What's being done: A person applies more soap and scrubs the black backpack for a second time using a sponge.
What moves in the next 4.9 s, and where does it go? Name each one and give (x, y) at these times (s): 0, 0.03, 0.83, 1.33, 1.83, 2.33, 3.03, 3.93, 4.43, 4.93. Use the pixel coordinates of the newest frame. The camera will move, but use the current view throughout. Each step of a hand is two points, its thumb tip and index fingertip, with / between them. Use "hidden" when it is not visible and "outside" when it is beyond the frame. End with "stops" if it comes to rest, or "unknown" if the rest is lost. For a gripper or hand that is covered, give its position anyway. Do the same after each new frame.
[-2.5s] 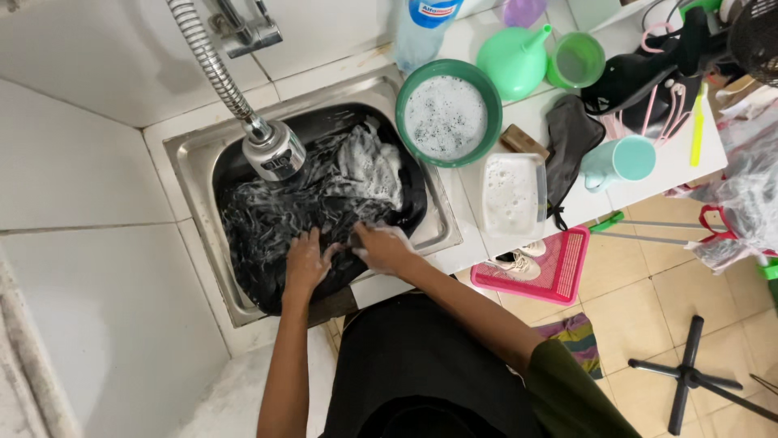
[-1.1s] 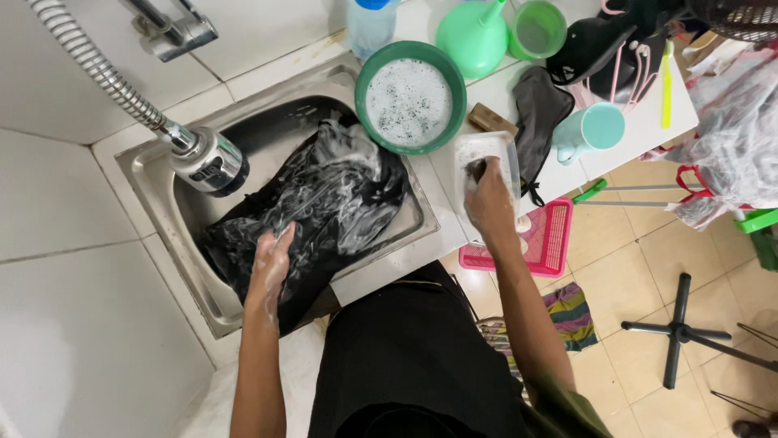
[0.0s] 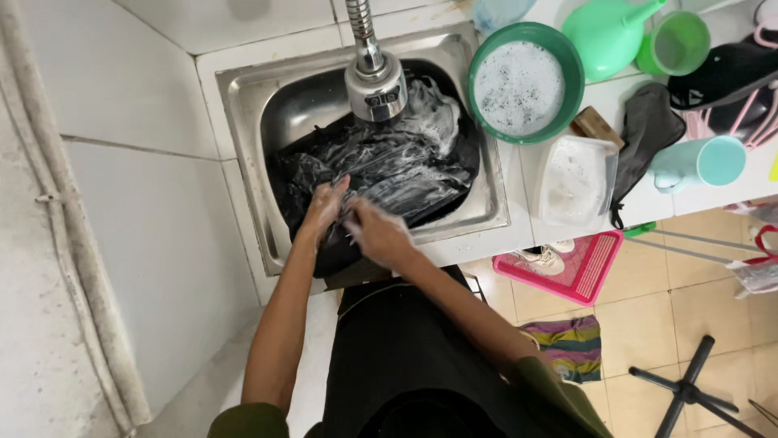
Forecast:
dark sponge: (353, 218) (372, 206) (424, 182) (368, 197) (345, 215) (408, 173) (349, 219) (413, 170) (367, 203) (353, 224)
right hand: (341, 230)/(348, 211) (366, 213)/(374, 195) (397, 196)/(414, 174) (371, 201)/(377, 183) (346, 226)/(350, 208) (394, 190)/(400, 162) (354, 224)/(355, 201) (399, 191)/(408, 169) (366, 214)/(372, 196) (360, 244)/(355, 215)

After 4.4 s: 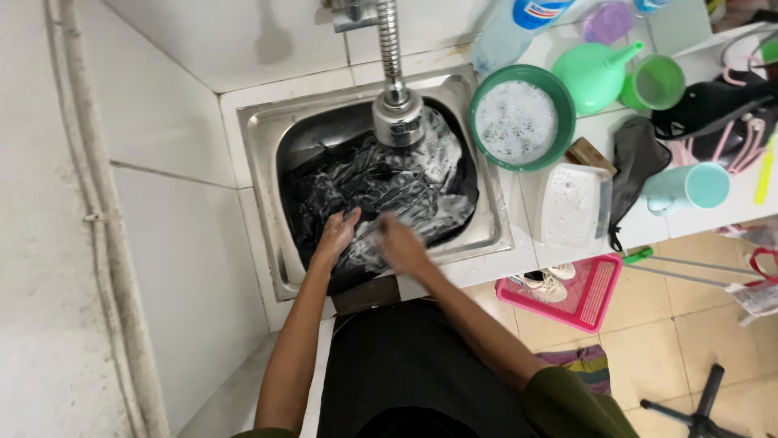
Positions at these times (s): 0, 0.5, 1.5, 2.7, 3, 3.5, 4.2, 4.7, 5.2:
dark sponge: (381, 227) (368, 248) (559, 200) (382, 211) (374, 221) (336, 244) (340, 221) (337, 220) (342, 210)
left hand: (363, 210)/(363, 219) (364, 211)/(355, 215) (359, 269)/(333, 272) (350, 221)/(328, 211) (350, 251)/(349, 235) (330, 204)/(334, 192) (331, 201)/(332, 189) (323, 198)/(324, 194) (304, 197)/(304, 191)
right hand: (380, 238)/(385, 221) (375, 267)/(369, 239) (573, 194)/(588, 180) (375, 221)/(377, 207) (372, 233)/(368, 223) (335, 247)/(334, 233) (339, 235)/(339, 217) (335, 230)/(337, 217) (332, 211)/(332, 204)

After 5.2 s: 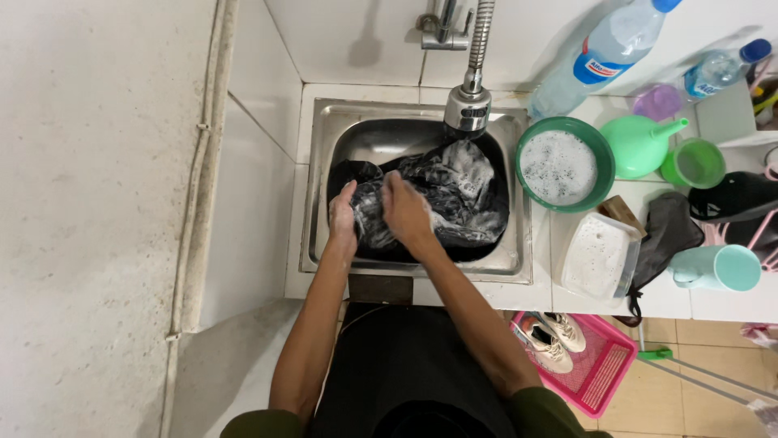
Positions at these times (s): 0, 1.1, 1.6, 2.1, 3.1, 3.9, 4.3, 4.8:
dark sponge: (388, 192) (367, 199) (370, 218) (399, 211) (370, 235) (386, 231) (400, 227) (371, 234)
left hand: (354, 178)/(353, 177) (339, 177)/(337, 191) (312, 206)/(328, 191) (346, 180)/(354, 183) (349, 206)/(355, 243) (343, 213)/(346, 247) stops
right hand: (380, 190)/(380, 186) (361, 206)/(365, 198) (369, 218)/(374, 209) (391, 210)/(396, 203) (362, 250)/(352, 232) (377, 247)/(370, 226) (391, 239)/(385, 217) (364, 251)/(357, 230)

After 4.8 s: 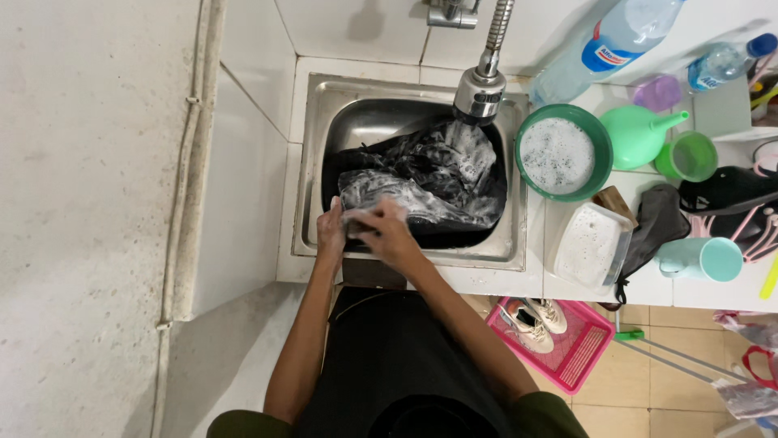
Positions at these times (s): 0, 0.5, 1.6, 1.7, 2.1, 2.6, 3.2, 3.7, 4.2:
dark sponge: (366, 223) (353, 222) (387, 205) (411, 194) (408, 194) (391, 216) (385, 221) (406, 212) (426, 216)
left hand: (339, 205)/(338, 239) (338, 210)/(350, 239) (358, 195)/(360, 195) (359, 196)/(358, 197) (348, 207)/(347, 205) (344, 209)/(356, 217) (346, 213)/(355, 215) (342, 210)/(345, 213) (344, 206)/(347, 209)
right hand: (359, 240)/(351, 218) (346, 233)/(352, 210) (367, 212)/(383, 197) (388, 201)/(404, 189) (388, 204)/(401, 191) (384, 228)/(394, 217) (375, 233)/(386, 218) (388, 227)/(400, 216) (407, 226)/(420, 215)

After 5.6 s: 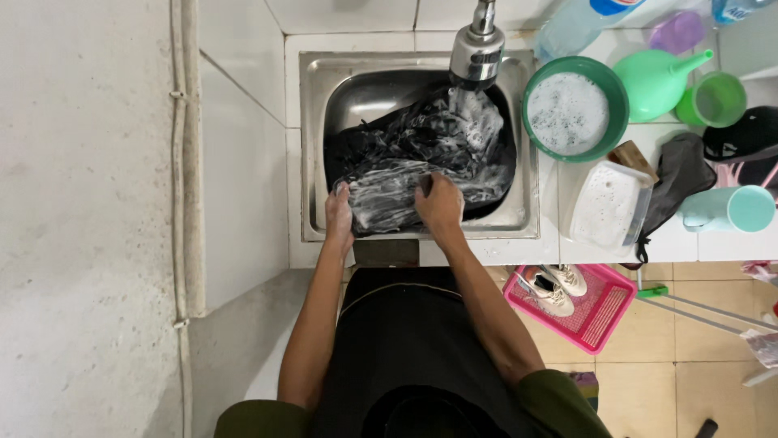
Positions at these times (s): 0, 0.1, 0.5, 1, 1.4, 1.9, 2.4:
black soapy backpack: (418, 164) (417, 169) (421, 163) (424, 170) (415, 176) (410, 182) (415, 183)
dark sponge: (424, 185) (380, 202) (395, 186) (348, 207) (432, 192) (604, 207) (619, 207)
left hand: (346, 190)/(338, 193) (344, 186)/(337, 195) (358, 200)/(353, 195) (345, 210)/(353, 206) (349, 213)/(345, 211) (491, 201)/(467, 176) (450, 193)/(435, 180)
right hand: (414, 199)/(424, 188) (378, 209)/(387, 196) (401, 197)/(417, 181) (352, 219)/(353, 209) (435, 206)/(431, 193) (590, 211)/(604, 195) (602, 217)/(632, 197)

